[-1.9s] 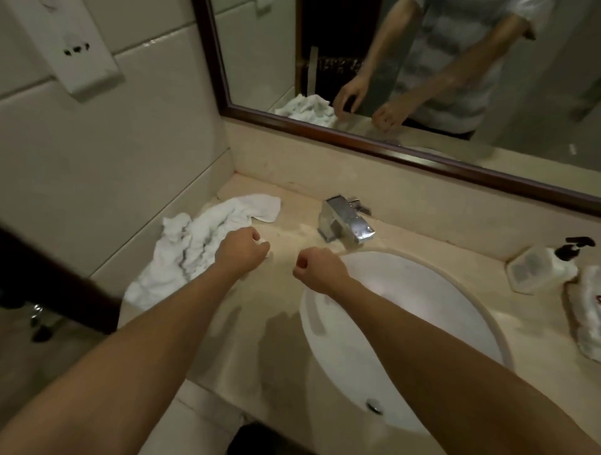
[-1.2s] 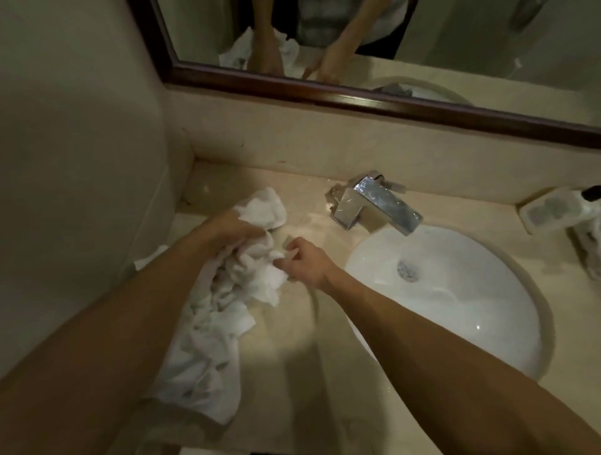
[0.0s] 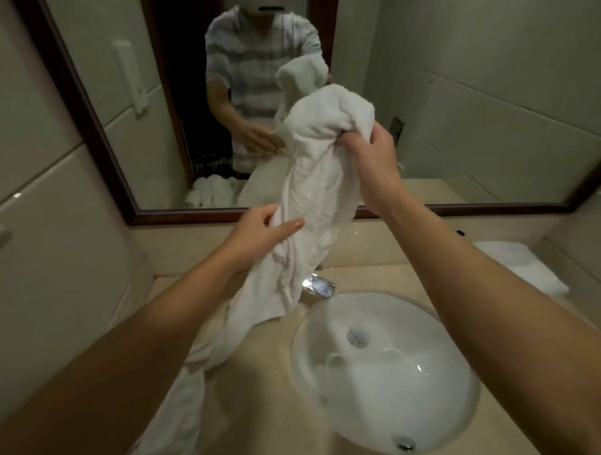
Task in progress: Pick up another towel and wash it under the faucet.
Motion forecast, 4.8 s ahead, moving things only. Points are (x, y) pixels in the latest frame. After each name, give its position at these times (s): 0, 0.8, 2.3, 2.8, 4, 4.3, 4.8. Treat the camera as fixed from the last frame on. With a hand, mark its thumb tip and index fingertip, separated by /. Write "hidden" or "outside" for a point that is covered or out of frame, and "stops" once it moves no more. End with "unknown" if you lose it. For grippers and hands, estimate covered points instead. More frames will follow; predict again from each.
white towel with red logo: (305, 202) (463, 314) (367, 345) (391, 327) (443, 302) (445, 304) (435, 317)
left hand: (304, 220)/(302, 217) (453, 260)/(437, 213) (328, 259)/(316, 257) (379, 295)/(380, 266) (441, 237)/(450, 243) (442, 238)/(449, 244) (407, 272)/(408, 272)
right hand: (340, 135)/(336, 117) (454, 284)/(448, 270) (345, 298)/(345, 301) (385, 291)/(383, 288) (471, 256)/(455, 229) (474, 261)/(457, 229) (433, 304)/(428, 317)

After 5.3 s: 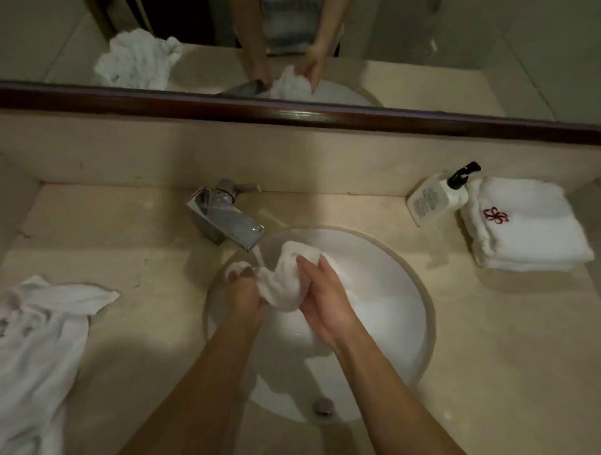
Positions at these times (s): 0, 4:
left hand: (252, 270)/(256, 263) (246, 287)/(244, 279)
right hand: (294, 261)/(292, 256) (294, 286)/(296, 283)

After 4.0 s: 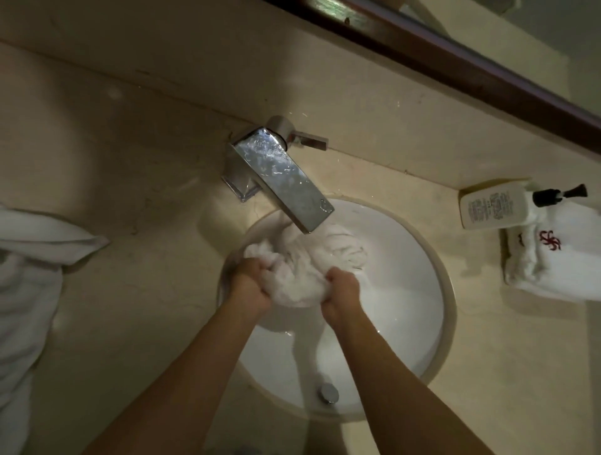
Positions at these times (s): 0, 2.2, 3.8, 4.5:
white towel with red logo: (302, 265) (296, 266) (312, 261) (307, 279)
left hand: (268, 258)/(268, 249) (276, 241)/(281, 244) (276, 237)/(293, 243) (296, 307)/(304, 286)
right hand: (325, 269)/(319, 260) (300, 246)/(293, 250) (288, 224)/(281, 233) (321, 279)/(280, 292)

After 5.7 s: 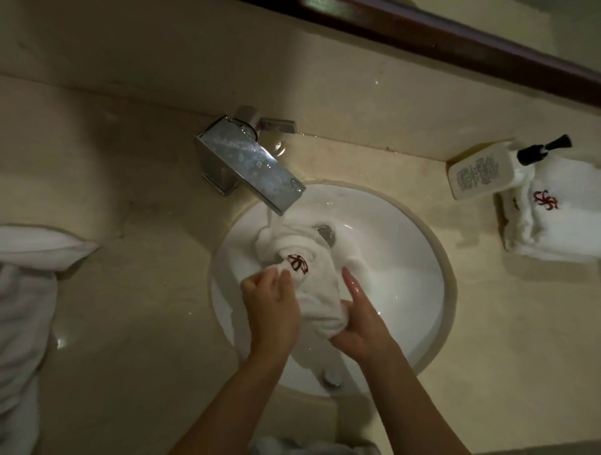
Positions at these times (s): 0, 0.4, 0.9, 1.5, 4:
white towel with red logo: (305, 274) (293, 276) (318, 261) (287, 257) (277, 268)
left hand: (282, 270)/(286, 279) (289, 275)/(304, 275) (279, 244)/(296, 250) (272, 219)/(283, 230) (270, 226)/(279, 233)
right hand: (334, 263)/(302, 277) (302, 273)/(297, 263) (359, 231)/(353, 234) (294, 224)/(308, 228) (277, 223)/(274, 239)

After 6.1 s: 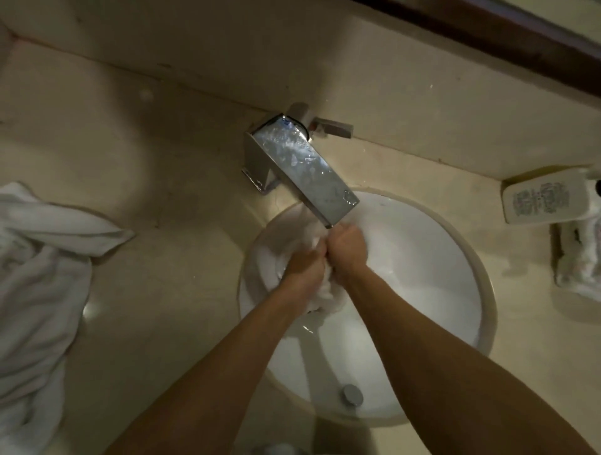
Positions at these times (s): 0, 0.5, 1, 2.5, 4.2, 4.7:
white towel with red logo: (319, 277) (324, 277) (328, 278) (320, 272) (301, 279) (316, 269)

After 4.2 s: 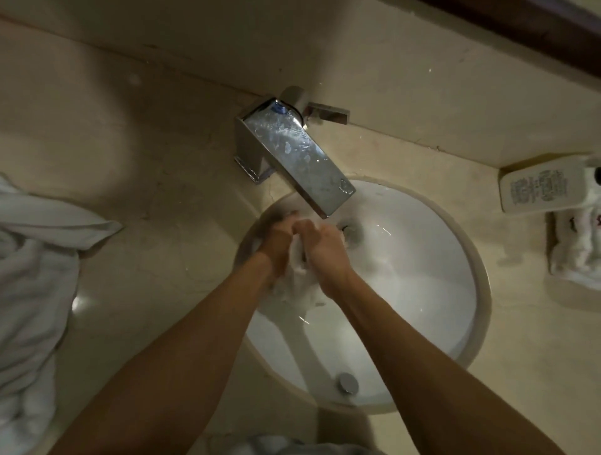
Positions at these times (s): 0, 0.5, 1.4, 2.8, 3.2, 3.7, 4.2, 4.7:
white towel with red logo: (297, 270) (311, 260) (344, 258) hidden (309, 270) (320, 267) (318, 254) (307, 267)
left hand: (312, 219)/(321, 236) (292, 244)/(304, 232) (289, 243)/(310, 230) unknown
right hand: (307, 222)/(297, 236) (340, 244)/(334, 236) (410, 244)/(371, 236) unknown

